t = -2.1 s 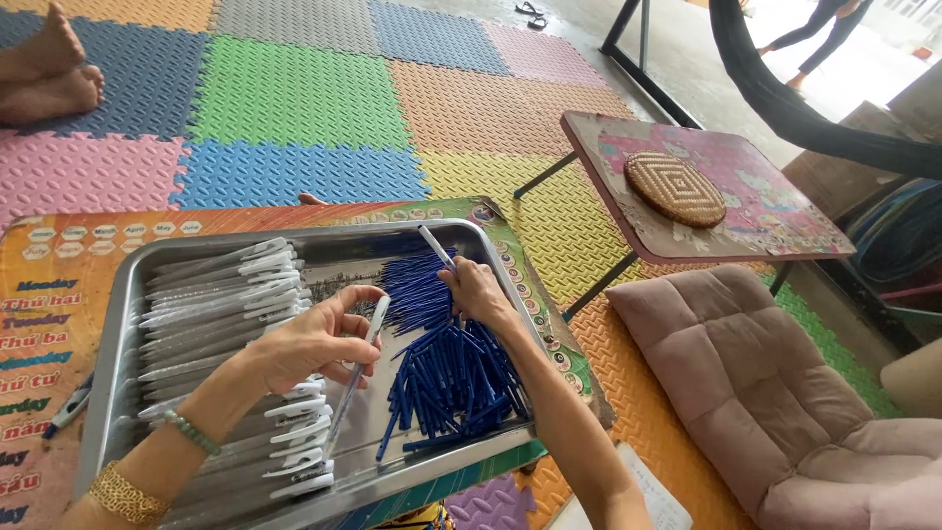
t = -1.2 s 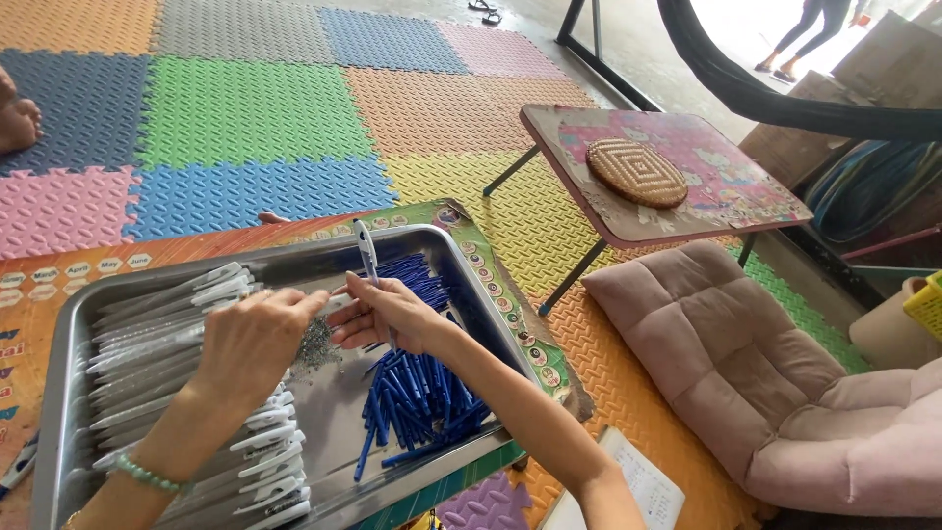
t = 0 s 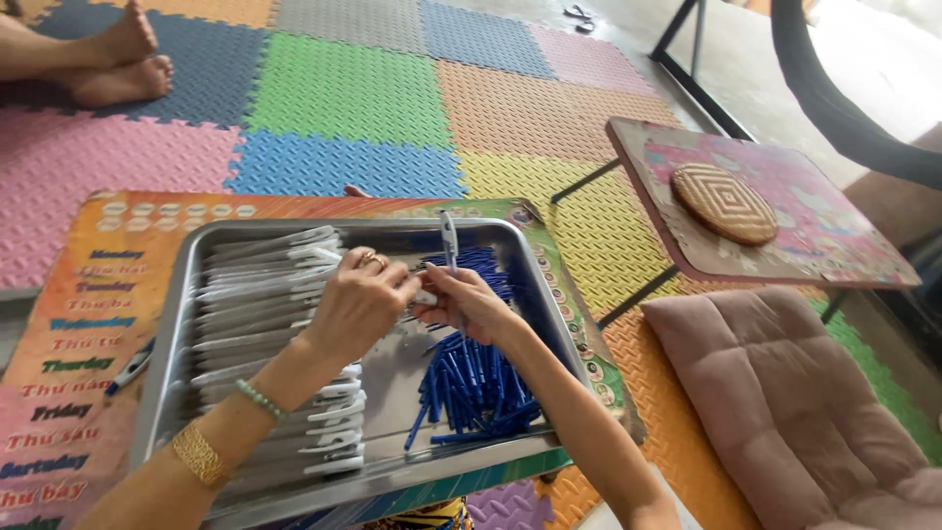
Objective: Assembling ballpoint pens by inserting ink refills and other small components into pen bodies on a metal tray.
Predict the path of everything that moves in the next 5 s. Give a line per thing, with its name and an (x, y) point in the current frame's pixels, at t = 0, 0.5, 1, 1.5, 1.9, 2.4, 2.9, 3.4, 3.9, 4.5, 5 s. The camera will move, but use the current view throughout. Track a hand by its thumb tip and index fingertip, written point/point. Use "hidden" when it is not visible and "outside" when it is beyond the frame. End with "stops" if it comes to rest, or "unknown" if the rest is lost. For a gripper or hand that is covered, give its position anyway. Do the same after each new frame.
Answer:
white and blue ballpoint pen: (452, 268) (470, 260) (497, 260) (486, 261) (491, 265) (492, 263) (489, 268) stops
clear pen barrel with white clip: (375, 289) (339, 246) (332, 253) (372, 291) (361, 293) (334, 286) (276, 259) hidden hidden hidden hidden
clear pen with white clip: (132, 368) (132, 368) (132, 368) (132, 368) (132, 368) (132, 368) (132, 368) (132, 368) (118, 335) (102, 299) (366, 284)
blue ink refill: hidden (430, 272) (465, 274) (455, 281) hidden hidden hidden hidden hidden hidden hidden
left hand: (398, 283)/(406, 281) (361, 252)/(370, 248) (337, 263)/(359, 241) (405, 304)/(401, 288) (391, 299)/(382, 299) (368, 284)/(373, 271) (291, 255)/(309, 250) (304, 258)/(311, 253) (166, 323)/(173, 288) (113, 307)/(118, 305) (352, 282)/(377, 278)
right hand: (432, 266)/(419, 278) (443, 273)/(438, 278) (476, 273)/(474, 276) (470, 279)/(465, 281) (486, 284)/(488, 282) (490, 278)/(489, 275) (491, 282)/(488, 279) (491, 285)/(490, 282) (487, 287)/(488, 283) (485, 287)/(496, 290) (456, 279)/(443, 264)

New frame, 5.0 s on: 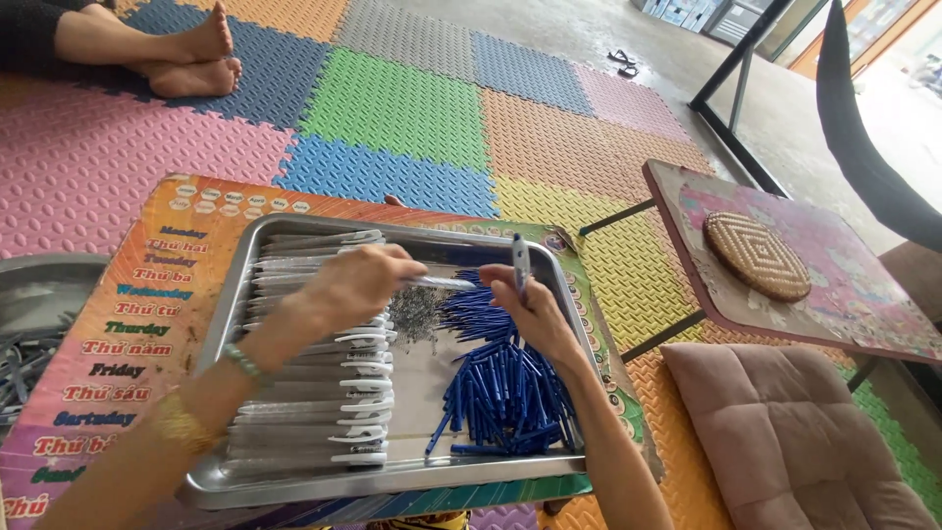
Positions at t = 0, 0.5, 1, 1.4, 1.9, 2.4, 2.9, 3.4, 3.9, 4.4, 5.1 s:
white and blue ballpoint pen: (521, 280) (502, 282) (562, 280) (546, 294) (539, 292) (493, 342) (541, 266) (508, 265) (512, 268) (506, 265) (593, 248)
clear pen with white clip: (419, 280) (451, 252) (444, 282) (451, 299) (451, 314) (442, 318) (434, 330) (440, 355) (434, 346) (433, 351) (416, 378)
blue pen plunger: hidden hidden (443, 222) (463, 244) hidden hidden hidden hidden hidden hidden (549, 275)
left hand: (397, 278)/(420, 277) (457, 257)/(405, 212) (451, 276)/(456, 255) (460, 301)/(468, 281) (464, 315)/(470, 288) (454, 308)/(461, 288) (452, 330)/(468, 302) (456, 354)/(475, 309) (451, 345)/(471, 309) (452, 351)/(475, 304) (439, 373)/(478, 320)
right hand: (494, 286)/(482, 271) (486, 291)/(480, 306) (541, 262)/(504, 293) (483, 290)/(490, 284) (476, 294)/(480, 289) (449, 309)/(448, 310) (490, 278)/(473, 279) (488, 276)/(485, 307) (494, 277)/(485, 296) (495, 277)/(488, 298) (580, 249)/(567, 264)

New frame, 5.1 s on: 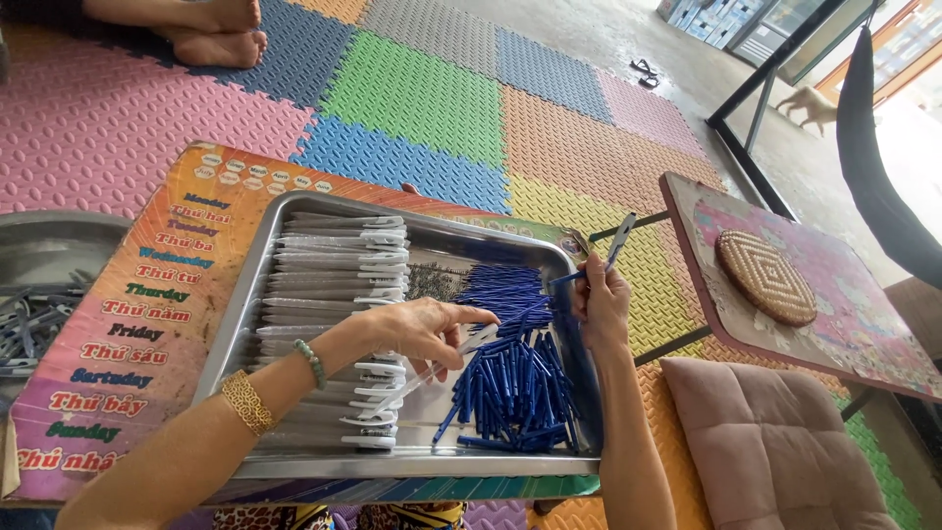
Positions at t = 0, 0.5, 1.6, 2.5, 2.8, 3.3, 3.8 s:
white and blue ballpoint pen: (612, 255) (515, 332) (566, 249) (552, 271) (546, 271) stops
clear pen with white clip: (434, 368) (445, 339) (403, 271) (342, 224) (354, 204) hidden hidden
left hand: (453, 366)/(494, 316) (450, 350)/(486, 303) (407, 280)/(424, 281) (362, 225)/(379, 211) (378, 198)/(394, 186) (393, 213)/(392, 205) (414, 230)/(401, 210)
right hand: (599, 254)/(585, 269) (511, 360)/(519, 362) (550, 252)/(541, 261) (547, 279)/(553, 276) (542, 280)/(548, 279) (537, 284)/(542, 281) (535, 287)/(541, 284)

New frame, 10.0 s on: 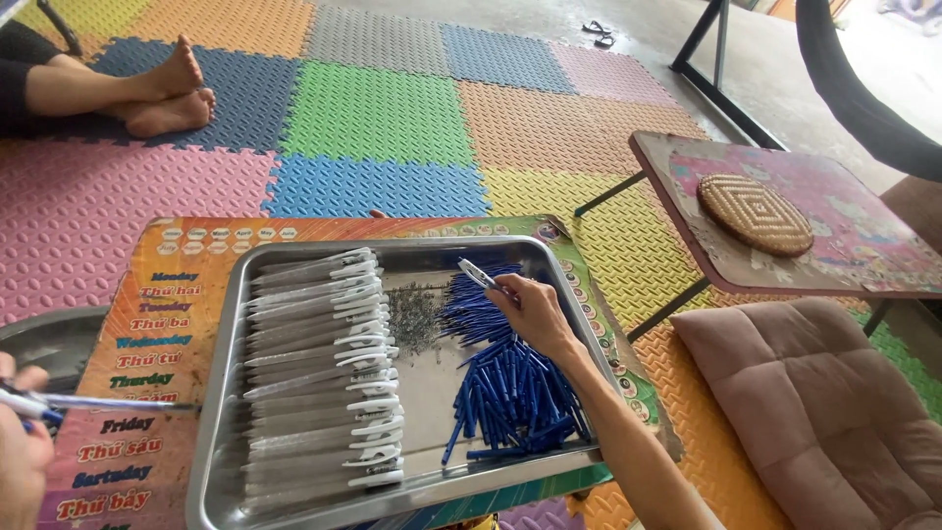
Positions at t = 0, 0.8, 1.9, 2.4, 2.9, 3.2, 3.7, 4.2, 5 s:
white and blue ballpoint pen: (490, 284) (485, 289) (478, 294) (476, 297) (476, 296) (464, 283) (416, 273) (505, 257) (398, 372)
bunch of ballpoint pens: (59, 403) (143, 384) (193, 404) (163, 429) stops
clear pen with white clip: hidden hidden hidden hidden (134, 347) (235, 320) (390, 357) (427, 289) (459, 290)
left hand: outside/(11, 356) (136, 426)/(109, 444) (188, 387)/(197, 357) (205, 378)/(191, 361) (104, 388)/(114, 382) (231, 350)/(239, 306) (395, 354)/(408, 337) (432, 288)/(437, 270) (460, 295)/(471, 279)
right hand: (490, 296)/(493, 285) (487, 299)/(490, 289) (482, 305)/(484, 297) (480, 309)/(484, 302) (481, 310)/(484, 302) (450, 303)/(458, 304) (407, 290)/(407, 297) (482, 259)/(464, 265) (380, 361)/(365, 313)

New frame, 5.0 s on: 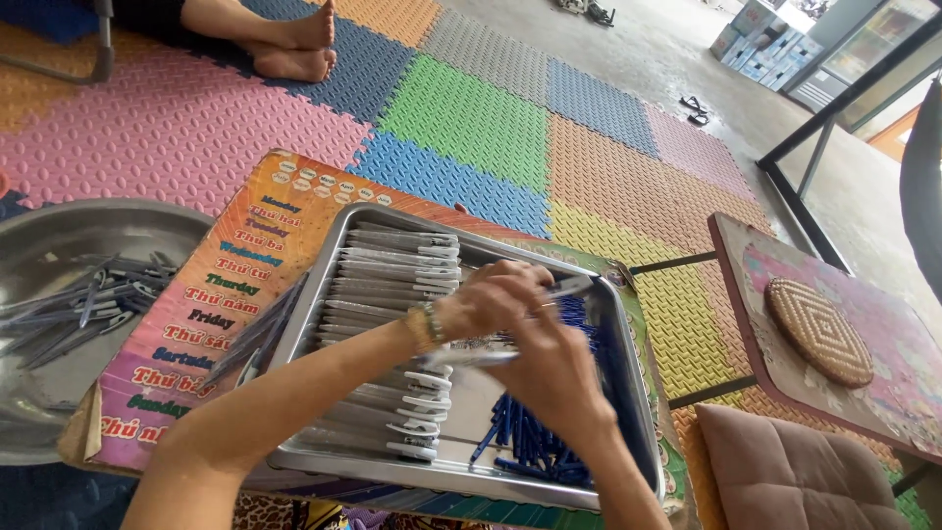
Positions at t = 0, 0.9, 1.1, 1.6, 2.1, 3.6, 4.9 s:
white and blue ballpoint pen: (486, 355) (600, 315) (602, 313) (597, 308) (580, 300) (581, 260) (567, 347)
clear pen with white clip: (537, 297) (505, 293) (506, 300) (501, 300) (494, 294) (488, 319) (465, 355)
left hand: (538, 303)/(551, 291) (510, 296)/(519, 278) (512, 303)/(524, 278) (507, 302)/(521, 278) (501, 297)/(512, 274) (494, 325)/(514, 306) (483, 354)/(519, 310)
right hand: (467, 339)/(476, 291) (537, 295)/(547, 288) (539, 292)/(549, 283) (527, 287)/(539, 290) (520, 279)/(529, 282) (547, 270)/(530, 279) (556, 367)/(559, 371)

